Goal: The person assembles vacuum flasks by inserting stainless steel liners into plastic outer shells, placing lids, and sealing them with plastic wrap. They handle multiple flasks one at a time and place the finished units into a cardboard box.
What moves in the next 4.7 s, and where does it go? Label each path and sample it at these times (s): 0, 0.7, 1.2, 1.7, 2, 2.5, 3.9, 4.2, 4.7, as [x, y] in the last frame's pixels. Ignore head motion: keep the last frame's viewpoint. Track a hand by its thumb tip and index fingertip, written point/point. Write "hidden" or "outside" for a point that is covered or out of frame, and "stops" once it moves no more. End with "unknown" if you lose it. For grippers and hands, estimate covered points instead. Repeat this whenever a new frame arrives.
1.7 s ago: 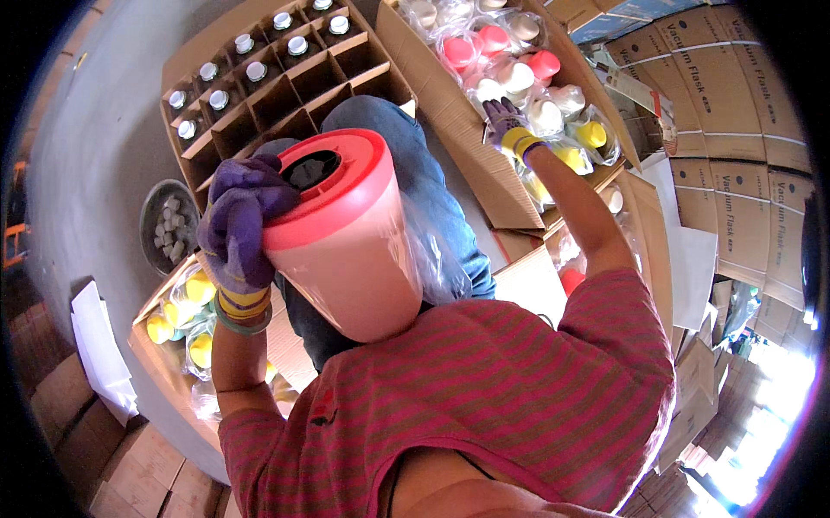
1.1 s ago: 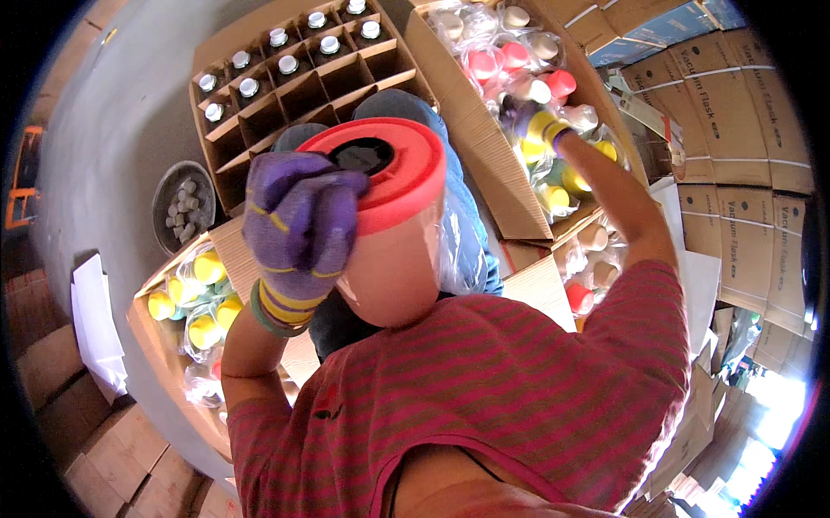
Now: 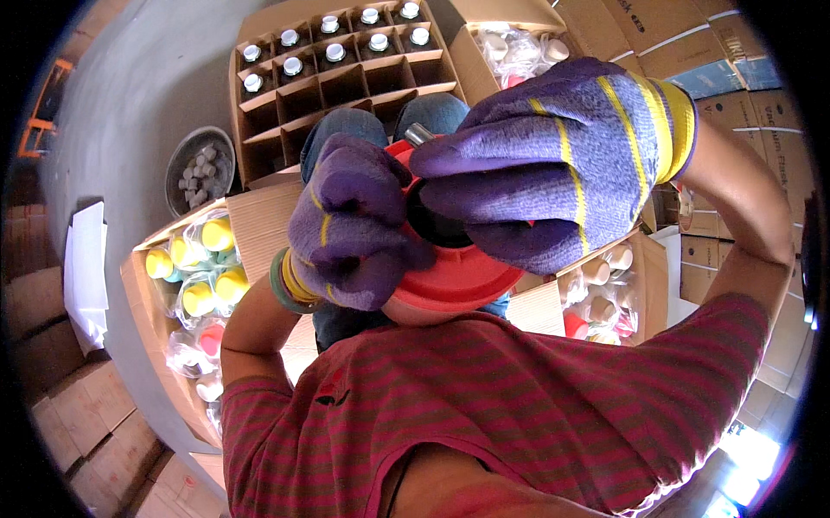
pink vacuum flask with red base and cap: [444, 253] [453, 249] [451, 255] [439, 262] [443, 257] [474, 258] [453, 256] [407, 216] [411, 197]
two-pronged metal tool: [447, 158] [476, 172] [466, 161] [461, 188] [467, 190] [495, 180] [444, 178] [538, 130] hidden
left hand: [396, 261]/[416, 253] [404, 260]/[418, 256] [440, 218]/[438, 215] [404, 247]/[397, 241] [411, 222]/[409, 220] [450, 207]/[445, 220] [397, 198]/[400, 212] [361, 162]/[367, 179] [366, 143]/[372, 150]
right hand: [492, 232]/[477, 211] [505, 192]/[437, 173] [450, 175]/[456, 156] [513, 214]/[485, 190] [499, 202]/[468, 181] [479, 165]/[483, 154] [445, 181]/[434, 149] [522, 127]/[531, 126] [495, 161]/[493, 136]

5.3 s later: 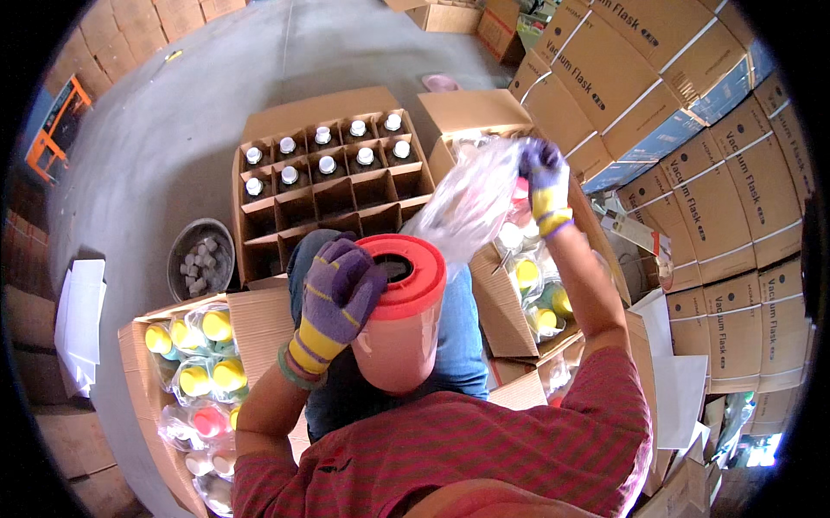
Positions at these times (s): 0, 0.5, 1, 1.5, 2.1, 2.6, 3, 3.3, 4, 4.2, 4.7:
pink vacuum flask with red base and cap: [396, 313] [385, 304] [385, 304] [385, 304] [374, 286] [377, 293] [289, 304] [144, 391] [182, 384] stops
clear plastic bag: [467, 201] [413, 146] [362, 216] [354, 254] [370, 248] [356, 277] [285, 266] [145, 350] [182, 374] stops
left hand: [377, 275]/[374, 272] [398, 150]/[384, 121] [331, 248]/[330, 231] [310, 318]/[307, 304] [361, 331]/[364, 303] [371, 393]/[374, 372] [320, 367]/[252, 324] [149, 402]/[119, 393] [167, 395]/[157, 402] [198, 376]/[189, 370] [208, 364]/[205, 360]
right hand: [525, 146]/[523, 146] [454, 75]/[451, 64] [444, 250]/[433, 235] [456, 311]/[454, 296] [435, 343]/[419, 341] [430, 379]/[418, 371] [343, 309]/[333, 290] [156, 348]/[142, 345] [221, 359]/[207, 358] [293, 306]/[274, 304] [368, 300]/[352, 299]

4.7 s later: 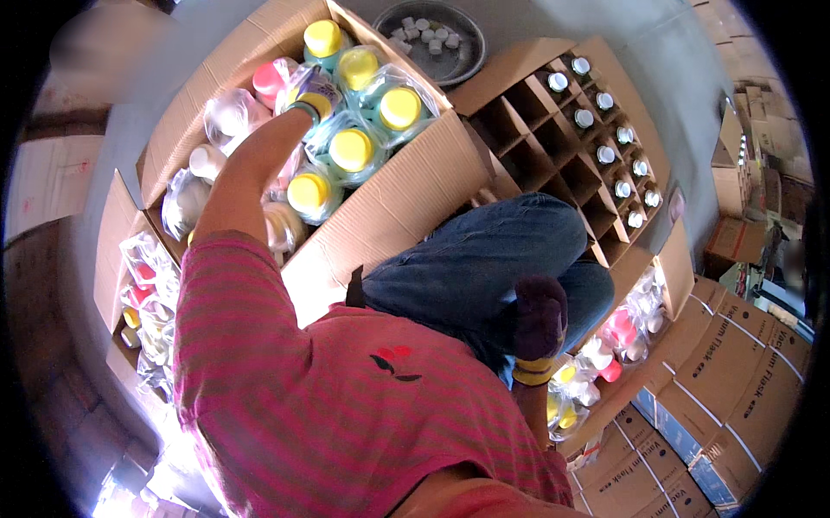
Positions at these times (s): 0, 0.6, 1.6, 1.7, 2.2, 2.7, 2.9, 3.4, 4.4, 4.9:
teal vacuum flask with yellow base and cap: [314, 110] [314, 110] [302, 77] [312, 76] [541, 246] [551, 296] [549, 299] [524, 277] [530, 295] [536, 321]
clear plastic bag: [300, 110] [300, 110] [313, 64] [325, 63] [585, 270] [560, 287] [530, 230] [606, 251] [547, 361] [574, 401]
left hand: [329, 103]/[330, 97] [311, 151]/[289, 129] [270, 88]/[257, 75] [275, 84]/[261, 69] [498, 278]/[511, 209] [493, 282]/[510, 258] [515, 238]/[527, 222] [607, 221]/[610, 217] [625, 266]/[614, 275] [613, 297]/[623, 286]
right hand: [554, 305]/[543, 281] [543, 307]/[540, 285] [523, 292]/[517, 274] [523, 291]/[519, 273] [551, 344]/[641, 294] [603, 403]/[650, 376] [591, 417]/[631, 394] [451, 363]/[442, 347] [492, 373]/[494, 362] [605, 344]/[621, 319]

